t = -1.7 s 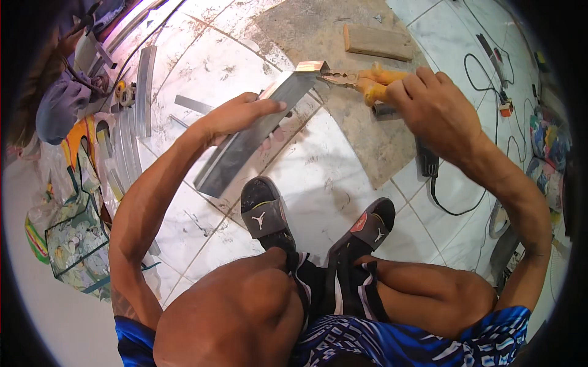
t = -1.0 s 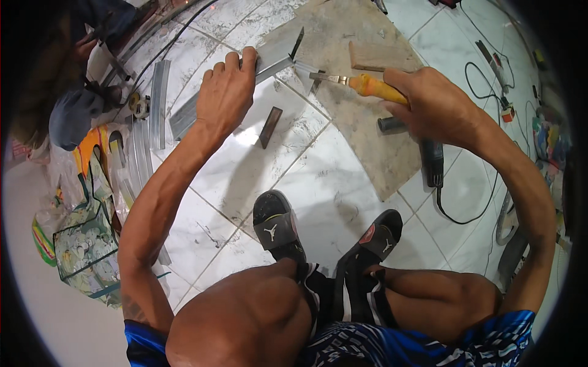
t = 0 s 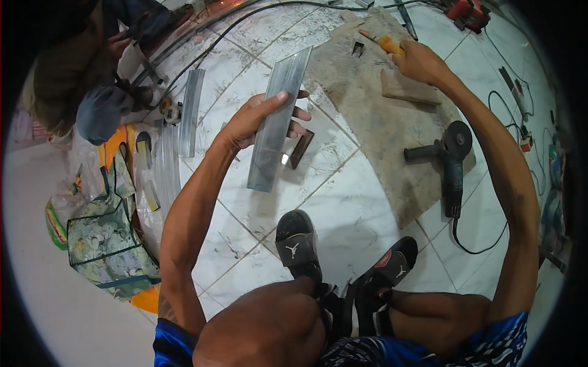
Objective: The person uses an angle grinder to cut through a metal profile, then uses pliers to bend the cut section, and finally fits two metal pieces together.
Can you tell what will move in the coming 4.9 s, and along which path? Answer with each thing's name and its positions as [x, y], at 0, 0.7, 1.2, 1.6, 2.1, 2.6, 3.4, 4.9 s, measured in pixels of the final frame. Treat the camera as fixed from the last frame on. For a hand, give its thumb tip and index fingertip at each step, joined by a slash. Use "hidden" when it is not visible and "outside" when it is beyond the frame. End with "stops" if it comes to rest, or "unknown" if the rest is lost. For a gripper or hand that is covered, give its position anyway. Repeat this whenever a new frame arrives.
metal tube with angled end: [277, 117] [267, 82] [272, 83] [276, 94] [279, 95] [274, 92] [283, 88] [288, 101]
yellow-handled pliers: [388, 44] [338, 94] stops
left hand: [289, 90]/[305, 96] [278, 71]/[272, 72] [281, 60]/[255, 63] [281, 55]/[250, 68] [284, 58]/[250, 69] [281, 64]/[250, 72] [251, 67]/[283, 59] [260, 66]/[296, 70]
right hand: [392, 57]/[404, 56] [344, 109]/[352, 102] [347, 118]/[348, 109] [353, 121]/[352, 111] stops

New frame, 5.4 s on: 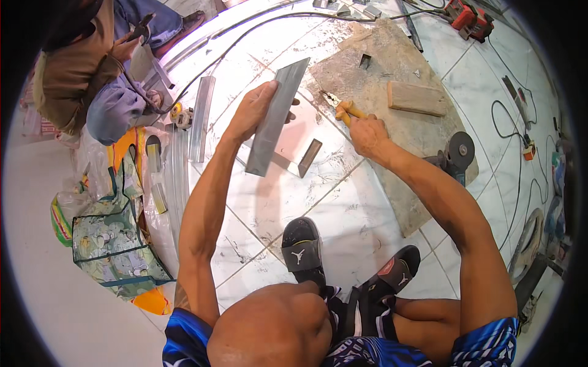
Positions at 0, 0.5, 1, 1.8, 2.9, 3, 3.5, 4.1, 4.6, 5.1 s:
metal tube with angled end: [276, 116] [263, 117] [266, 120] [266, 124] [360, 82] [372, 83] [390, 17] [404, 2] [422, 13] [375, 15]
yellow-handled pliers: [345, 110] [343, 110] [346, 110] [345, 109] [347, 126] stops
left hand: [274, 81]/[289, 90] [277, 89]/[281, 103] [279, 93]/[285, 110] [280, 97]/[286, 112] [307, 65]/[334, 62] [317, 63]/[342, 60] [335, 33]/[363, 34] [358, 130]/[368, 131] [233, 130]/[227, 126] [209, 113]/[198, 111]
right hand: [359, 135]/[359, 126] [359, 135]/[358, 128] [358, 136]/[358, 126] [360, 132]/[360, 127] [377, 100]/[366, 63] [375, 100]/[369, 57] [397, 24]/[382, 19] outside [434, 17]/[424, 13] [400, 11]/[385, 9]

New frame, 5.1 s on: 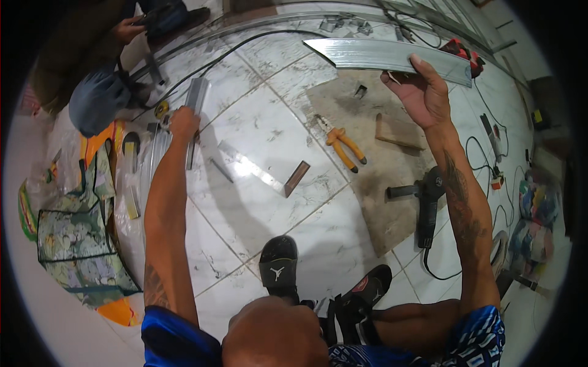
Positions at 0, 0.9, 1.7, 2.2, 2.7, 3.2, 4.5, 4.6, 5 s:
metal tube with angled end: [393, 57] [508, 82] [455, 53] [417, 63] [419, 64] [420, 66] [434, 65] [439, 64] [455, 58]
square-ended metal tube: [193, 119] [391, 92] [392, 87] [376, 100] [380, 103] [380, 104] [386, 100] [387, 97] [392, 89]
left hand: [195, 117]/[183, 113] [355, 73]/[362, 53] [364, 61]/[380, 58] [347, 77]/[364, 77] [354, 81]/[369, 82] [353, 81]/[368, 82] [360, 75]/[373, 78] [363, 72]/[376, 75] [369, 67]/[383, 67]
right hand: [418, 59]/[403, 53] [533, 99]/[511, 36] [440, 55]/[441, 39] [401, 63]/[405, 61] [407, 64]/[408, 63] [408, 65]/[410, 64] [429, 62]/[428, 57] [439, 60]/[434, 54] [466, 58]/[451, 48]

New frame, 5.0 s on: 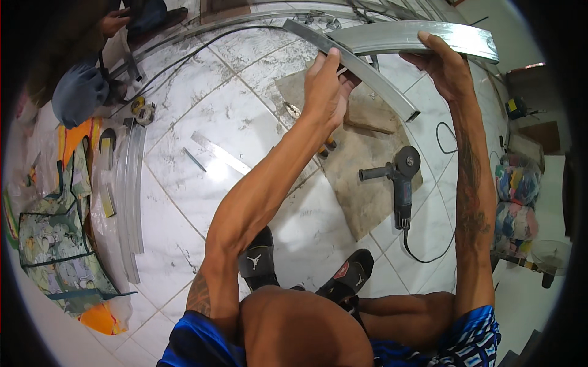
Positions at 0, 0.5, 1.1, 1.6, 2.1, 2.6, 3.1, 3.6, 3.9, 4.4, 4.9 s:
metal tube with angled end: [415, 37] [421, 29] [421, 28] [424, 24] [431, 26] [443, 28] [458, 93] [411, 176] [401, 179] [390, 180] [400, 176]
square-ended metal tube: [356, 66] [355, 57] [350, 54] [349, 52] [350, 50] [350, 45] [321, 12] [334, 42] [331, 48] [321, 46] [331, 50]
left hand: [334, 49]/[348, 50] [330, 39]/[342, 36] [328, 39]/[333, 31] [324, 35]/[337, 28] [324, 37]/[336, 26] [330, 34]/[332, 18] [340, 56]/[317, 12] [307, 79]/[325, 22] [310, 83]/[325, 26] [295, 89]/[329, 28] [296, 75]/[323, 33]
right hand: [424, 35]/[412, 30] [437, 27]/[420, 20] [441, 30]/[418, 20] [441, 24]/[418, 12] [446, 28]/[427, 8] [458, 40]/[438, 8] [463, 135]/[465, 87] [426, 205]/[430, 180] [418, 208]/[423, 186] [415, 211]/[413, 192] [416, 198]/[422, 177]

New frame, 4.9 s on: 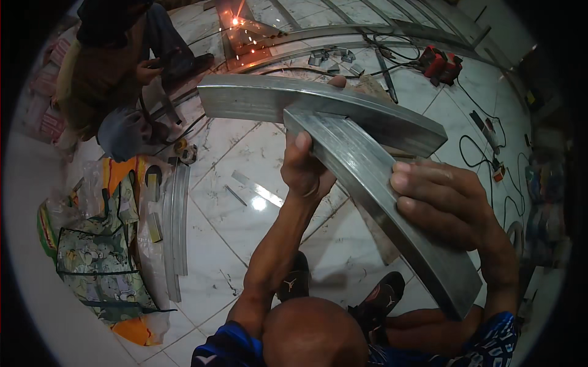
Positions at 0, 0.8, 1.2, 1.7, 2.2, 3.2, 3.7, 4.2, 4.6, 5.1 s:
metal tube with angled end: [386, 200] [431, 149] [430, 118] [426, 102] [430, 102] [406, 127] [397, 156] [396, 152] [396, 153] [395, 142]
square-ended metal tube: [326, 103] [328, 93] [343, 112] [352, 119] [365, 123] [331, 153] [356, 155] [360, 161] [357, 162] [349, 154]
left hand: [298, 133]/[321, 86] [307, 105]/[335, 84] [305, 102]/[336, 92] [315, 101]/[342, 96] [321, 103]/[344, 99] [307, 131]/[324, 132] [333, 128]/[352, 130] [338, 137]/[358, 137] [338, 137]/[357, 137] [331, 135]/[346, 133]
right hand: [405, 217]/[401, 199] [423, 163]/[413, 126] [419, 138]/[419, 120] [424, 118]/[418, 105] [422, 116]/[415, 106] [400, 127]/[404, 134] [384, 146]/[387, 144] [376, 158]/[397, 133] [375, 159]/[397, 134] [386, 151]/[400, 125]

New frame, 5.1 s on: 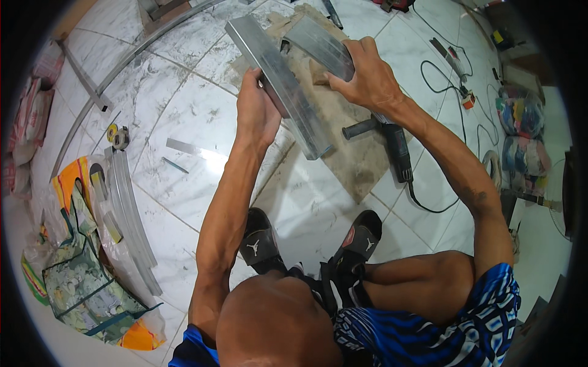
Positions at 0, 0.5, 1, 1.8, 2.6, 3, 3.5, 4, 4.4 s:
metal tube with angled end: [342, 64] [343, 39] [349, 67] [341, 74] [350, 91] [402, 90] [363, 103] [342, 58] [345, 66]
square-ended metal tube: [280, 85] [271, 82] [259, 85] [234, 93] [171, 102] [181, 97] stops
angle grinder: [395, 144] [395, 144] [395, 144] [395, 144] [395, 144] [395, 144] [395, 144] [392, 132] [407, 134]
left hand: [257, 68]/[277, 63] [241, 69]/[266, 64] [234, 72]/[258, 67] [212, 79]/[235, 76] [156, 88]/[154, 98] [202, 72]/[191, 68] [378, 121]/[353, 98] [342, 74]/[333, 53] [341, 82]/[336, 59]
right hand: [331, 75]/[345, 44] [336, 67]/[345, 34] [345, 50]/[335, 52] [350, 46]/[322, 52] [356, 59]/[334, 63] [411, 62]/[394, 64] [378, 91]/[368, 95] [381, 151]/[397, 143] [395, 149]/[404, 146]

